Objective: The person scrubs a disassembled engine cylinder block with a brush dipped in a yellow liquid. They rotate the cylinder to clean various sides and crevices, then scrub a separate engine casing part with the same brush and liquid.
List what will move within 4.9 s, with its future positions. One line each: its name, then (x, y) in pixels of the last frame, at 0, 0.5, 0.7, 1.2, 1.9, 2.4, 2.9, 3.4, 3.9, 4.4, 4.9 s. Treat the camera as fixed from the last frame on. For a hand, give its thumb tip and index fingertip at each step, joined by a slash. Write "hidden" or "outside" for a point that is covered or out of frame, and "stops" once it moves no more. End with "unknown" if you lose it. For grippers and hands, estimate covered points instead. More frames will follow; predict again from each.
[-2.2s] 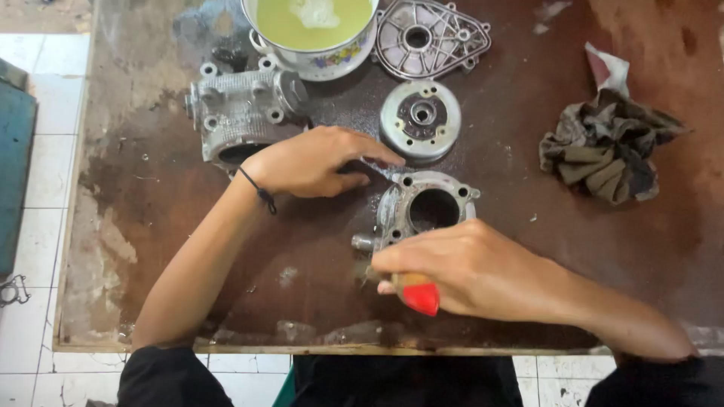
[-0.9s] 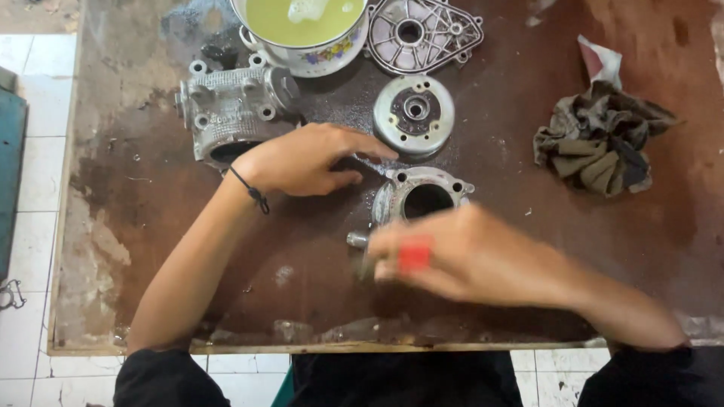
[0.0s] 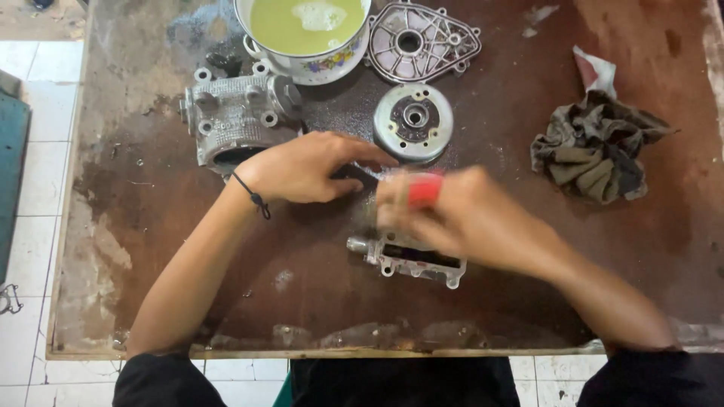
wooden paintbrush with red handle tip: (405, 196) (426, 145) (452, 126) (453, 132) (500, 147) (498, 150) (493, 139) (479, 125) (526, 168) (547, 157) (564, 194)
left hand: (356, 188)/(388, 155) (357, 190)/(381, 154) (354, 189)/(383, 161) (355, 191)/(381, 156) (358, 201)/(389, 163) (357, 203)/(385, 164) (362, 200)/(391, 163) (363, 202)/(393, 160) (409, 229)/(419, 168) (434, 253)/(430, 173) (371, 249)/(412, 172)
right hand: (390, 247)/(374, 227) (403, 184)/(397, 175) (435, 149)/(431, 129) (437, 165)/(427, 148) (468, 182)/(463, 171) (468, 184)/(456, 178) (465, 174)/(457, 174) (456, 153)/(449, 154) (494, 198)/(488, 181) (489, 172)/(487, 152) (512, 213)/(522, 197)

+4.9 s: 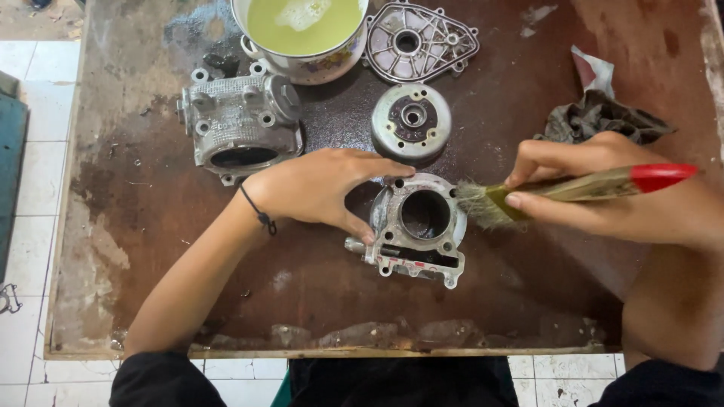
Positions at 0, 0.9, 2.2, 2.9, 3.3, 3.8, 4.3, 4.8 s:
wooden paintbrush with red handle tip: (566, 191) (339, 192) (323, 184) (308, 179) (304, 173) (280, 225) (283, 161) (276, 218)
left hand: (368, 247)/(410, 167) (257, 160)/(257, 72) (249, 163)/(264, 84) (248, 165)/(261, 87) (238, 158)/(254, 82) (215, 138)/(230, 66) (225, 143)/(238, 70) (220, 141)/(239, 73)
right hand: (512, 210)/(522, 193) (321, 202)/(335, 196) (318, 216)/(340, 213) (308, 193)/(314, 175) (289, 203)/(310, 191) (278, 252)/(292, 229) (287, 182)/(300, 173) (281, 244)/(295, 225)

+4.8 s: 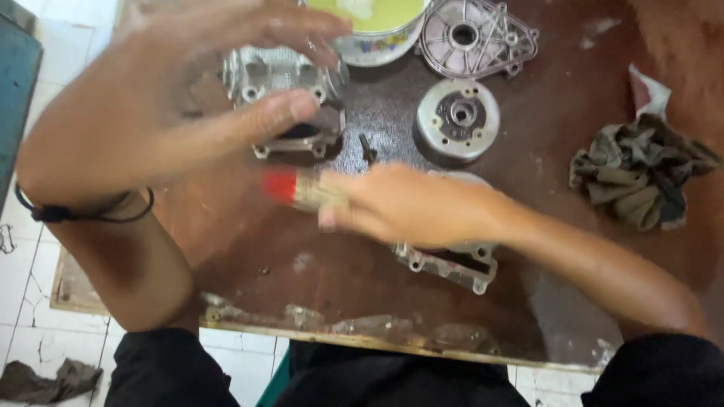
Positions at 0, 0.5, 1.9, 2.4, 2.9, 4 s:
wooden paintbrush with red handle tip: (319, 193) (379, 139) hidden hidden (448, 20) (548, 296)
left hand: (307, 101)/(338, 26) (268, 201)/(240, 175) (397, 265)/(386, 241) (394, 266)/(382, 241) (392, 264)/(382, 241) (398, 261)/(386, 238)
right hand: (325, 222)/(334, 204) (369, 168)/(363, 141) unknown

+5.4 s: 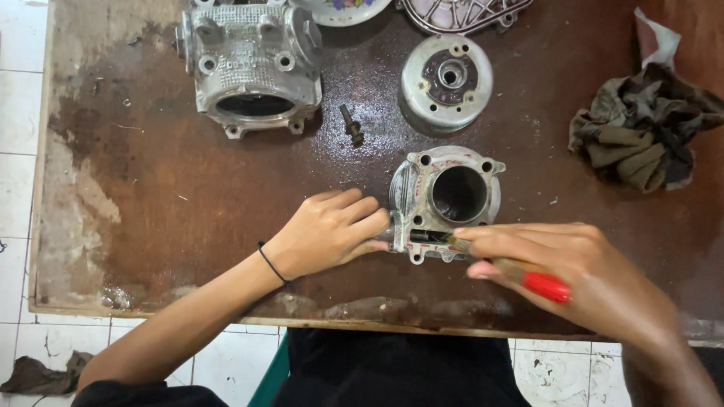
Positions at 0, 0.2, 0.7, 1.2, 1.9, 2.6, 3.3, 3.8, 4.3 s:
wooden paintbrush with red handle tip: (507, 268) (504, 267) (513, 255) (561, 287) (600, 209) (600, 189) (609, 216) (615, 196) (613, 202)
right hand: (477, 278)/(469, 252) (463, 275)/(461, 256) (509, 273)/(506, 242) (568, 305)/(566, 276) (585, 200)/(589, 194) (599, 179)/(591, 181) (598, 202)/(588, 211) (600, 180)/(587, 187) (612, 187)/(601, 189)

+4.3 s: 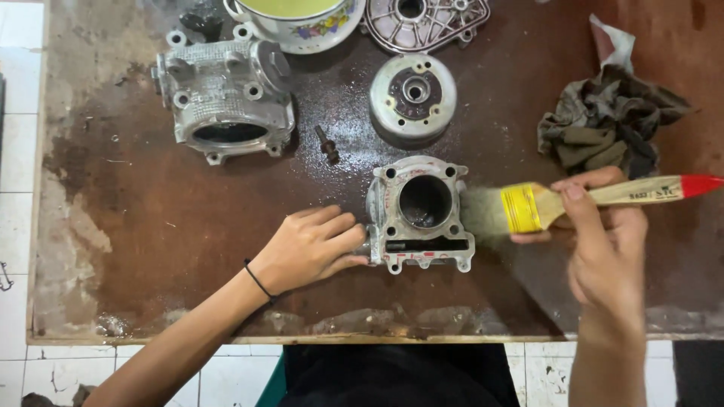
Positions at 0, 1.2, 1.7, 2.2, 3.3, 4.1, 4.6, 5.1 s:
wooden paintbrush with red handle tip: (577, 200) (569, 221) (568, 205) (582, 189) (564, 207) (574, 193) (566, 193) (568, 190)
left hand: (366, 262)/(351, 239) (254, 241)/(246, 195) (364, 307)/(348, 243) (306, 237)/(285, 192) (277, 221)/(256, 187) stops
right hand: (574, 186)/(564, 189) (578, 210)/(570, 213) (574, 194)/(568, 198) (573, 179)/(569, 188) (567, 190)/(559, 194) (577, 185)/(573, 187) (572, 177)/(564, 185) (562, 183)/(558, 185)

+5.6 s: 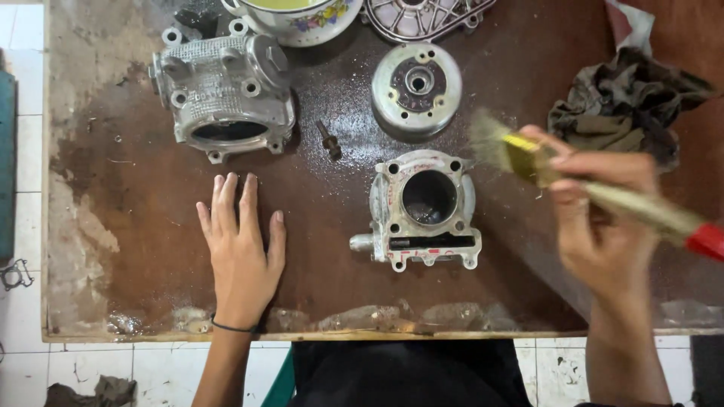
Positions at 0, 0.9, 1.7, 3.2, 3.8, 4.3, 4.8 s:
wooden paintbrush with red handle tip: (588, 190) (559, 209) (498, 95) (563, 107) (552, 116) (559, 161) (572, 132)
left hand: (277, 214)/(249, 178) (275, 215)/(248, 179) (288, 364)/(296, 344) unknown
right hand: (550, 182)/(554, 174) (508, 197)/(513, 183) (466, 130)/(463, 115) (520, 122)/(524, 125) (527, 119)/(530, 118) (506, 160)/(508, 131) (512, 142)/(500, 138)

